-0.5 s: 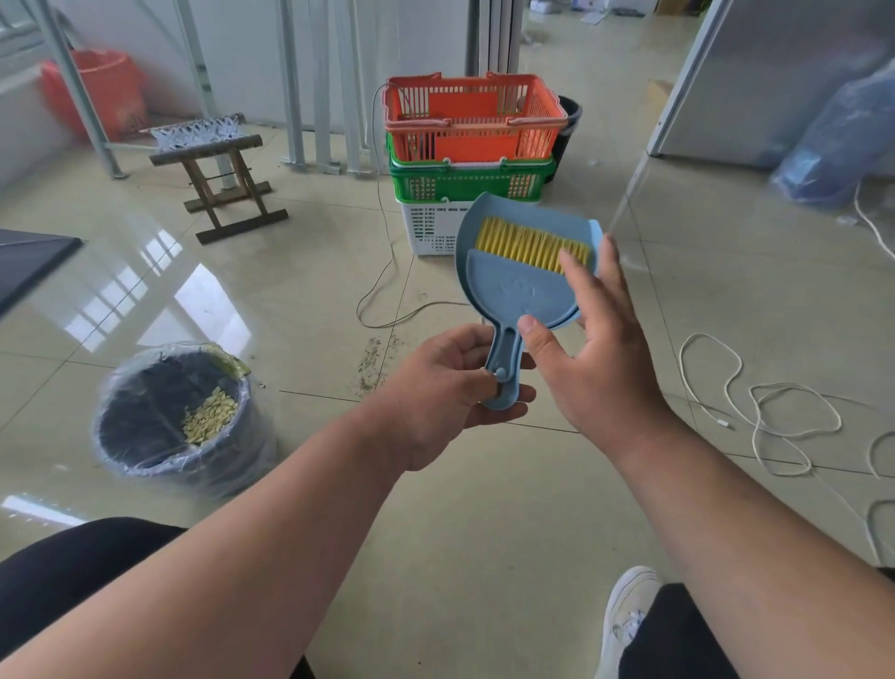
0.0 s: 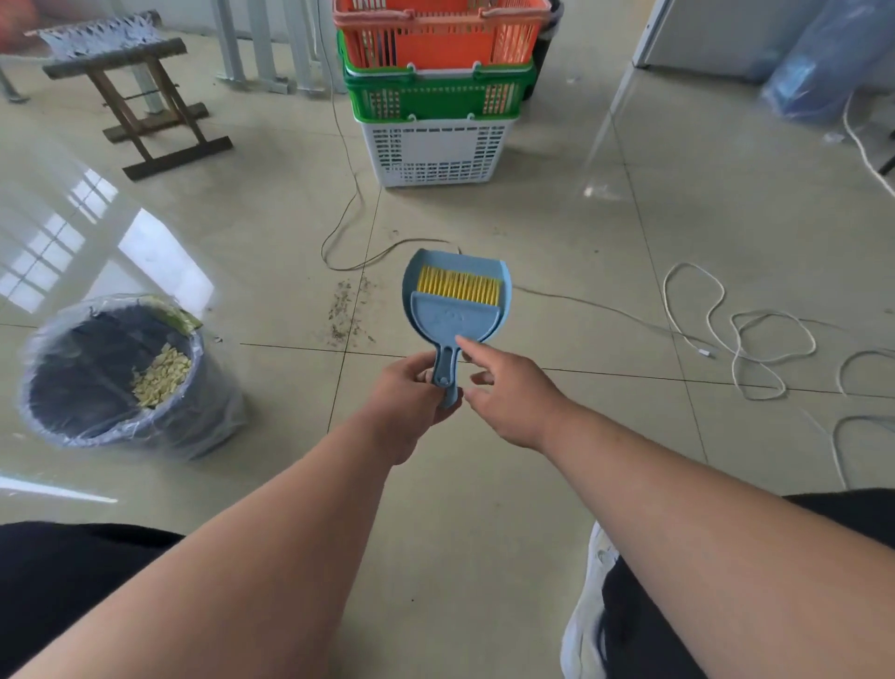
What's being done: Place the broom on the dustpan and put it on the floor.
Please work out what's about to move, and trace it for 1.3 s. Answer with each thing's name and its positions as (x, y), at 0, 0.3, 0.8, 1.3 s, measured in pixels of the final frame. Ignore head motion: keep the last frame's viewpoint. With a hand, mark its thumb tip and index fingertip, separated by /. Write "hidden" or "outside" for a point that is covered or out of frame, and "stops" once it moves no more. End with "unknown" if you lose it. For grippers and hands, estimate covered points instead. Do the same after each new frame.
blue dustpan with nested yellow-bristled brush: (454, 311) (402, 352) (387, 380) (385, 380)
left hand: (446, 401)/(462, 365) (395, 421)/(395, 393) (377, 426)/(386, 419) (371, 424)/(378, 428)
right hand: (465, 390)/(460, 332) (414, 411)/(407, 366) (399, 426)/(391, 399) (404, 420)/(390, 396)

